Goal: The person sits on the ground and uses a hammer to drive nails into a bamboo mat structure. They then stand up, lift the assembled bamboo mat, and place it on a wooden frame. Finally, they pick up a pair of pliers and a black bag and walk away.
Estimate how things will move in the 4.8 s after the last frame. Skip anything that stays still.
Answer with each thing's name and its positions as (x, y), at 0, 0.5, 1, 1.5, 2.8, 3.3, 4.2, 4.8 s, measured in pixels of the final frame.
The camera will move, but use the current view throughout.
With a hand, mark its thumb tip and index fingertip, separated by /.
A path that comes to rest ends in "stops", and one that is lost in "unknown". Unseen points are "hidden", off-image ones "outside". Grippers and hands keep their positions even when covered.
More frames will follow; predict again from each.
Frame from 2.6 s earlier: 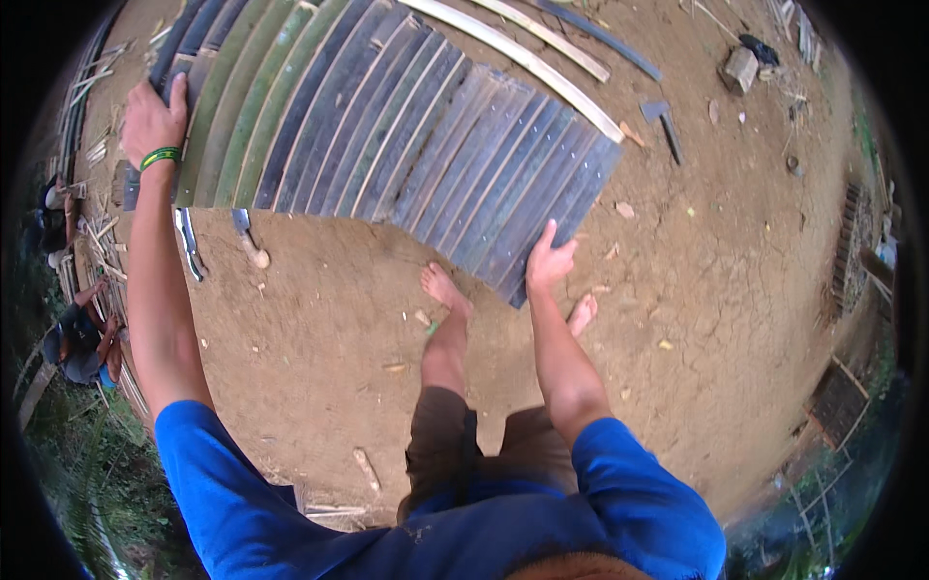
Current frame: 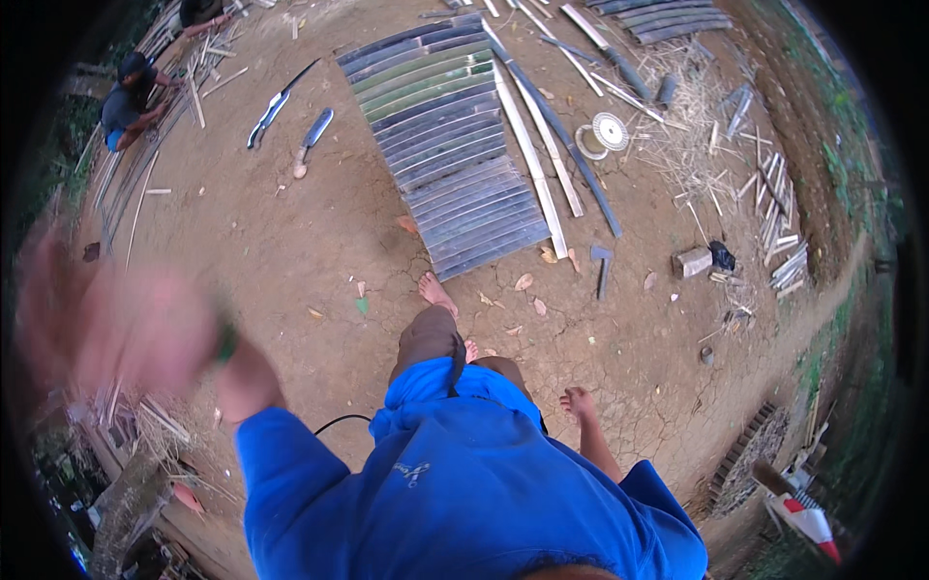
right hand: (565, 387)/(564, 390) (541, 235)/(553, 226) (490, 185)/(505, 167) (489, 185)/(503, 167) (511, 187)/(527, 191) (538, 210)/(547, 218) (544, 207)/(555, 224) (548, 207)/(559, 220)

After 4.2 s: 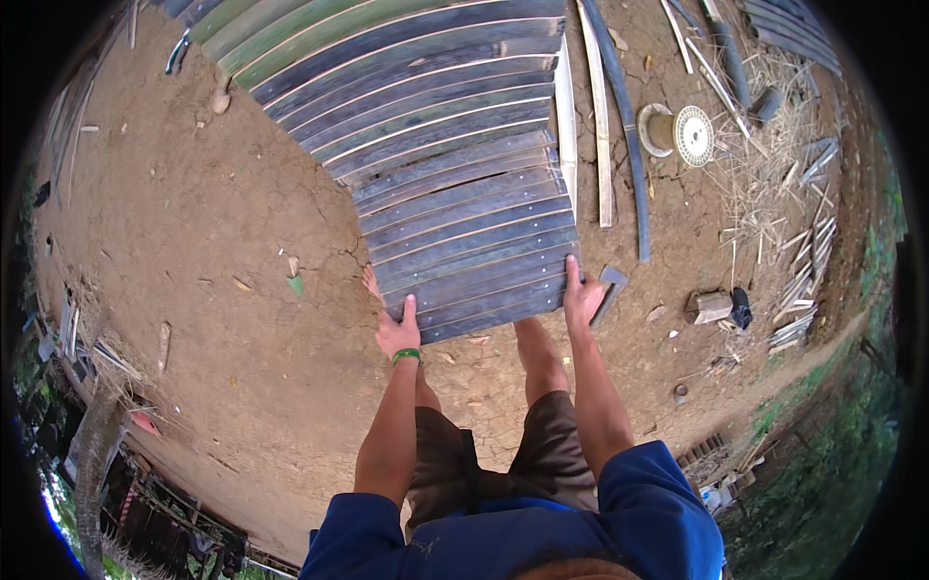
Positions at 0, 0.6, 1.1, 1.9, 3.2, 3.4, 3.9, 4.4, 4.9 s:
bamboo slat mat: (443, 141) (452, 149) (451, 146) (450, 148) (453, 123) stops
left hand: (414, 292)/(389, 303) (424, 291)/(388, 296) (438, 294)/(402, 271) (439, 292)/(401, 268) (263, 442)/(256, 435) (289, 465)/(282, 458) unknown
right hand: (571, 253)/(576, 275) (577, 252)/(584, 268) (545, 250)/(574, 224) (543, 247)/(574, 221) (476, 506)/(481, 501) (455, 520)/(458, 518) (399, 488)/(403, 477) (354, 460)/(362, 458) (188, 285)/(206, 269)

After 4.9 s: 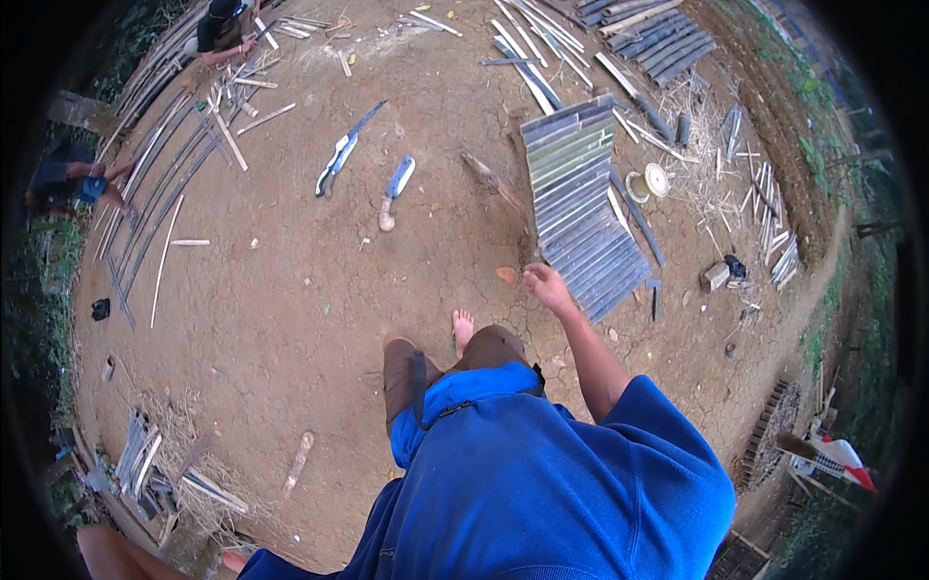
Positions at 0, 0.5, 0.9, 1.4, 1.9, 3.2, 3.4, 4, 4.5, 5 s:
left hand: (392, 570)/outside (127, 269)/(85, 195) unknown
right hand: (527, 276)/(527, 273) (517, 331)/(518, 335) (467, 294)/(470, 296) (455, 250)/(459, 258) (343, 103)/(345, 112) (210, 50)/(220, 45) (209, 49)/(218, 45) (208, 51)/(218, 46) (207, 51)/(216, 47) (207, 57)/(215, 54)

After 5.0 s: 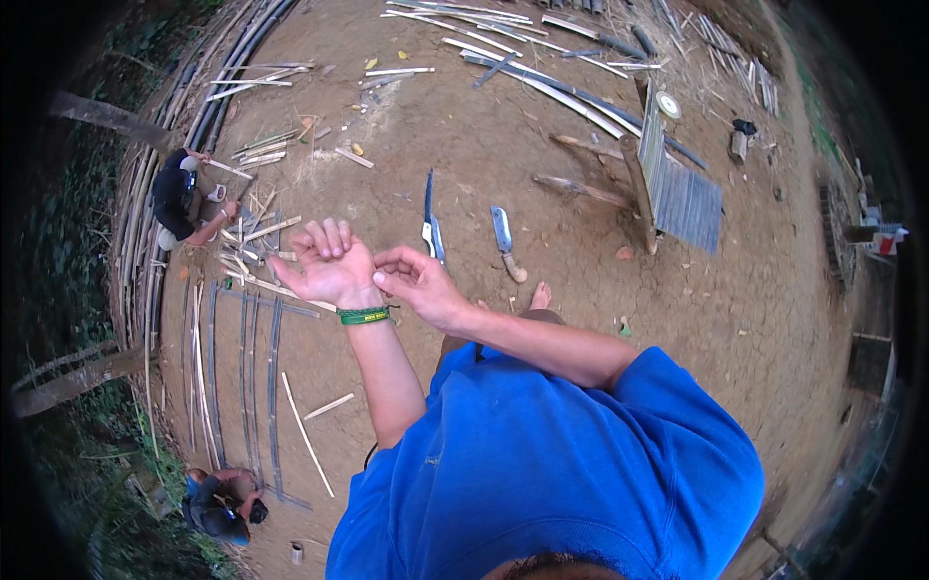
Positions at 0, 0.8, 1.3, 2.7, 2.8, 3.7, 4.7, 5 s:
split bamboo tube: hidden hidden hidden (851, 195) (851, 195) (851, 195) (760, 132) (751, 124)
left hand: (265, 265)/(304, 242) (288, 250)/(327, 237) (454, 159)/(502, 174) (857, 269)/(848, 272) (859, 256)/(850, 260) (847, 145)/(845, 152) (749, 133)/(746, 125) (743, 122)/(742, 121)
right hand: (376, 279)/(372, 266) (386, 276)/(384, 267) (518, 233)/(513, 222) (835, 265)/(834, 260) (837, 256)/(836, 251) (836, 158)/(833, 152) (756, 135)/(758, 137) (751, 125)/(751, 129)

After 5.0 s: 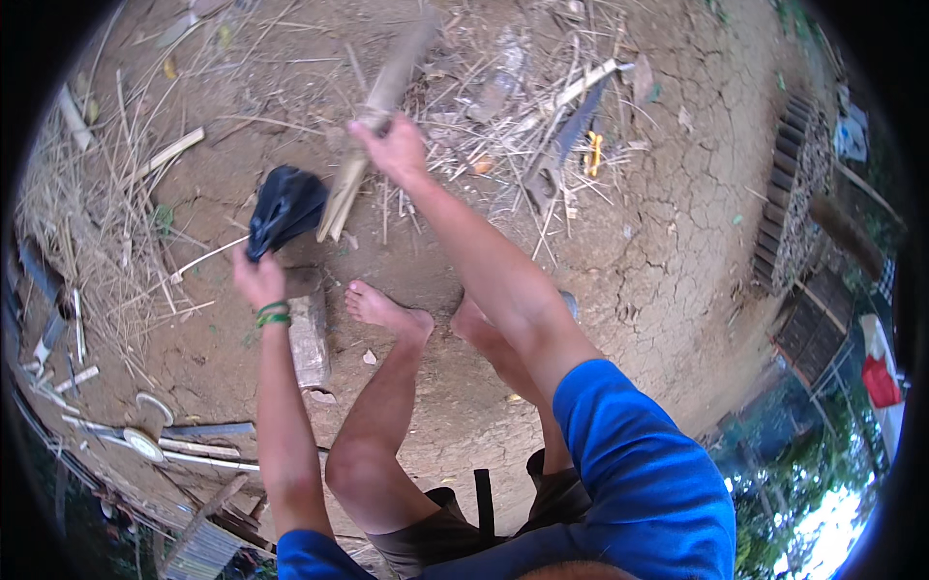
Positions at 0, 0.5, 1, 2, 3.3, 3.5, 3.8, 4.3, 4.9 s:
black plastic bag: (286, 207) (275, 240) (279, 228) (262, 259) (210, 383) (209, 419) (238, 418) (255, 420) (285, 471)
split bamboo tube: (374, 123) (304, 76) (304, 76) (304, 76) (304, 76) (304, 76) (269, 66) (141, 73) (141, 73)
hand saw: (566, 142) (567, 137) (613, 124) (644, 150) (617, 227) (532, 166) (307, 128) (393, 124) (154, 171)
yellow-handled pliers: (594, 152) (594, 152) (594, 152) (626, 165) (209, 417) (196, 450) (227, 457) (260, 463) (310, 509)
left hand: (266, 246)/(260, 243) (265, 273)/(256, 278) (270, 254)/(266, 249) (220, 286)/(224, 279) (175, 394)/(195, 379) (166, 426)/(187, 419) (195, 439)/(213, 429) (228, 446)/(247, 434) (291, 492)/(303, 485)
right hand: (373, 127)/(398, 122) (527, 194)/(553, 174) (593, 162)/(604, 161) (622, 186)/(628, 180) (592, 234)/(581, 258) (520, 202)/(514, 216) (305, 167)/(314, 172) (398, 176)/(417, 180) (164, 151)/(174, 158)

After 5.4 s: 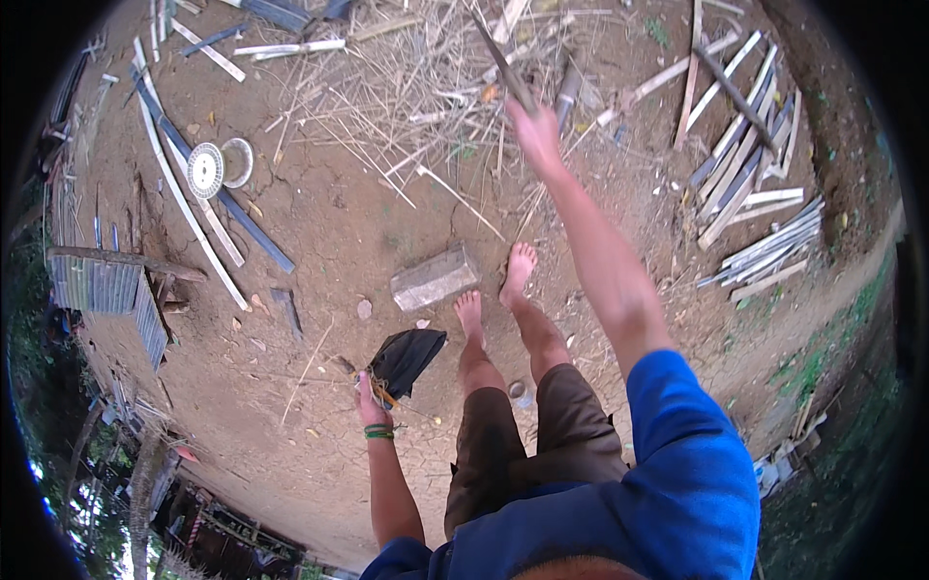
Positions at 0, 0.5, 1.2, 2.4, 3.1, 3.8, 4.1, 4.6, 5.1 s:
black plastic bag: (405, 358) (333, 358) (312, 346) (245, 320) (212, 228) (132, 114) (132, 88) (185, 62) (191, 47)
hand saw: (502, 64) (538, 205) (400, 123) (450, 90) (519, 21) (123, 53) (146, 17) hidden hidden
yellow-handled pliers: (379, 391) (319, 402) (294, 378) (226, 342) (190, 250) (131, 113) (132, 86) (176, 62) (186, 45)
left hand: (362, 374)/(371, 371) (296, 391)/(309, 381) (285, 365)/(297, 366) (210, 324)/(228, 327) (170, 221)/(194, 238) (131, 104)/(149, 105) (132, 77)/(152, 70) (168, 31)/(206, 26) (179, 29)/(198, 22)
right hand: (507, 107)/(511, 109) (539, 236)/(548, 235) (418, 123)/(434, 136) (468, 122)/(477, 139) (540, 56)/(545, 83) (104, 106)/(124, 76) (126, 63)/(144, 38) unknown

